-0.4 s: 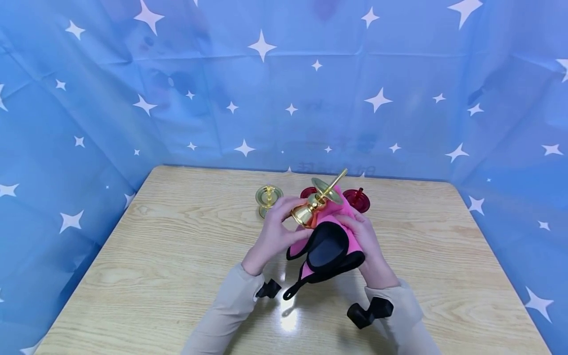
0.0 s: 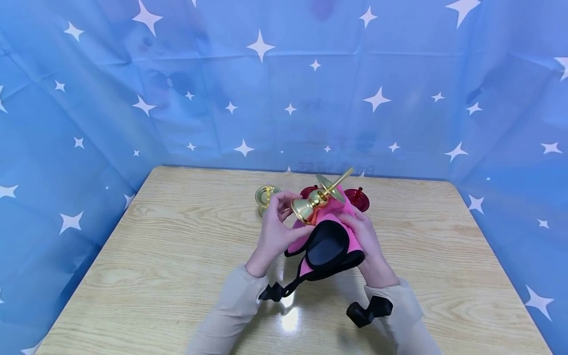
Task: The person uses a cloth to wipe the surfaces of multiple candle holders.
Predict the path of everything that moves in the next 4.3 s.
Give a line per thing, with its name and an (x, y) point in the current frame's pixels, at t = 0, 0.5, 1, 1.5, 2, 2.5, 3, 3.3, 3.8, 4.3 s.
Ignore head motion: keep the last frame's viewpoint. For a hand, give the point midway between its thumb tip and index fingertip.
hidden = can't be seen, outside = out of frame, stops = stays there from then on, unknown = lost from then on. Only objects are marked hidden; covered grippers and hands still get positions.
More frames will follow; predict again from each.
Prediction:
gold candle holder: (318, 200) (309, 189) (309, 191) (305, 193) (298, 184) (299, 189) (308, 196) (301, 189) (294, 186) (287, 193)
pink cloth with black trim: (326, 237) (323, 236) (325, 228) (319, 235) (316, 238) (317, 236) (317, 234) (313, 238) (311, 234) (312, 232)
left hand: (312, 212) (306, 205) (303, 205) (298, 204) (295, 200) (294, 203) (301, 207) (295, 204) (294, 200) (297, 205)
right hand: (344, 207) (333, 217) (324, 218) (332, 212) (322, 216) (321, 218) (321, 210) (320, 217) (323, 212) (323, 211)

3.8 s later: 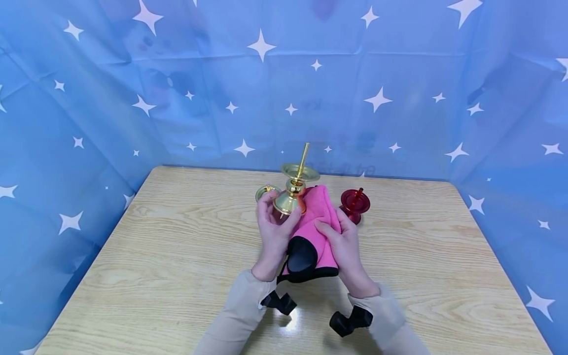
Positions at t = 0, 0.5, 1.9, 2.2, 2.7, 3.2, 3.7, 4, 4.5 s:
gold candle holder: (295, 186) (288, 193) (228, 199) (224, 201) (221, 203) (222, 203) (224, 203) stops
pink cloth with black trim: (312, 235) (313, 233) (355, 234) (366, 239) (378, 251) (387, 256) (392, 261) stops
left hand: (296, 201) (298, 206) (240, 204) (235, 206) (232, 207) (233, 209) (234, 210) (235, 212) (237, 214)
right hand: (324, 213) (324, 211) (378, 211) (391, 219) (401, 231) (417, 240) (422, 252) (423, 257) (427, 251)

